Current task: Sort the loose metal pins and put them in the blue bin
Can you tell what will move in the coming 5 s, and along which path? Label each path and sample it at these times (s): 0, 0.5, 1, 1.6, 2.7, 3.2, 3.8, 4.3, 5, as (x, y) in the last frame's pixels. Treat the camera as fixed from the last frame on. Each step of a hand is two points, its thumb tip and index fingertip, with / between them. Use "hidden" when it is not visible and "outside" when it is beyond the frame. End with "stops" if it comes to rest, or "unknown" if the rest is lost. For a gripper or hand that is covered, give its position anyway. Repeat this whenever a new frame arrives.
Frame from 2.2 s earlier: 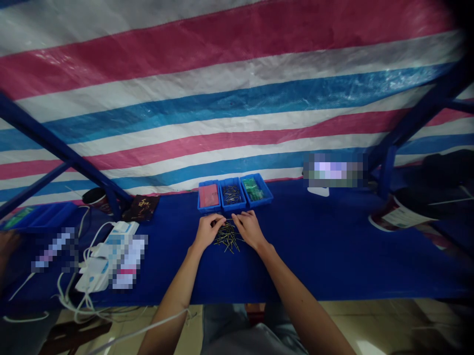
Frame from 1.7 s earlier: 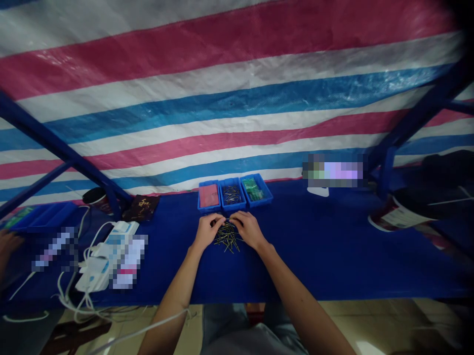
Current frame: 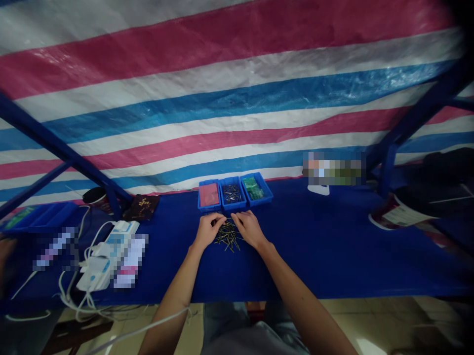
thin metal pin: (229, 218) (228, 217) (236, 199) hidden hidden hidden hidden hidden hidden
thin metal pin: hidden hidden hidden hidden (241, 236) (224, 214) stops
left hand: (226, 218)/(226, 222) (225, 217)/(226, 223) (222, 215)/(224, 217) (216, 214)/(221, 212) (219, 213)/(221, 212) (223, 216)/(225, 217) stops
right hand: (232, 214)/(237, 227) (234, 216)/(230, 218) (242, 202)/(238, 198) (247, 225)/(244, 225) (248, 237)/(248, 240) (228, 212)/(226, 215) (228, 217)/(223, 218) (227, 218)/(222, 218) (227, 216)/(229, 224)

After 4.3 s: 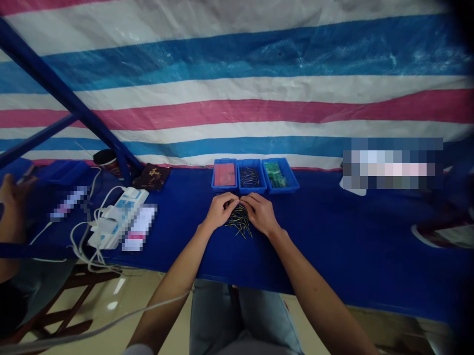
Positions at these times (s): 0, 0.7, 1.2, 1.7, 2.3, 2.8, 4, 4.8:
right hand: (243, 203)/(237, 202) (244, 201)/(244, 210) (244, 198)/(249, 212) (244, 203)/(241, 203) (244, 199)/(251, 212) (244, 202)/(242, 203) (246, 203)/(246, 208) (248, 202)/(246, 205)

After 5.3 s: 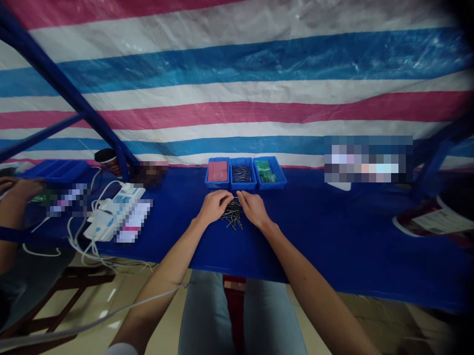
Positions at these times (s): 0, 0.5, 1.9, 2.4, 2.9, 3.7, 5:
thin metal pin: (236, 197) (234, 195) (234, 195) (235, 195) (235, 196) (234, 194) (244, 170)
left hand: (233, 197)/(234, 199) (231, 195)/(232, 198) (232, 195)/(233, 199) (232, 195)/(233, 199) (232, 195)/(233, 200) (231, 194)/(232, 199) (225, 189)/(226, 193)
right hand: (238, 193)/(240, 204) (238, 195)/(234, 197) (239, 194)/(236, 198) (239, 192)/(239, 201) (239, 192)/(244, 206) (239, 194)/(237, 197) (249, 173)/(249, 167)

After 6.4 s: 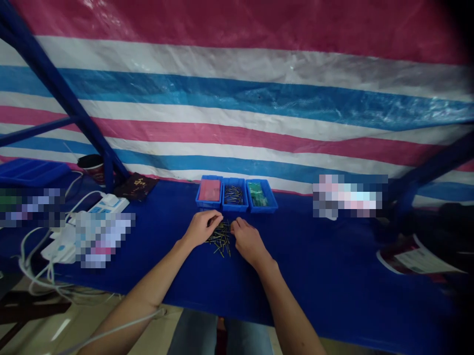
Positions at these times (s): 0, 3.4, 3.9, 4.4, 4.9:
thin metal pin: hidden (241, 217) (223, 215) (226, 218) (228, 221)

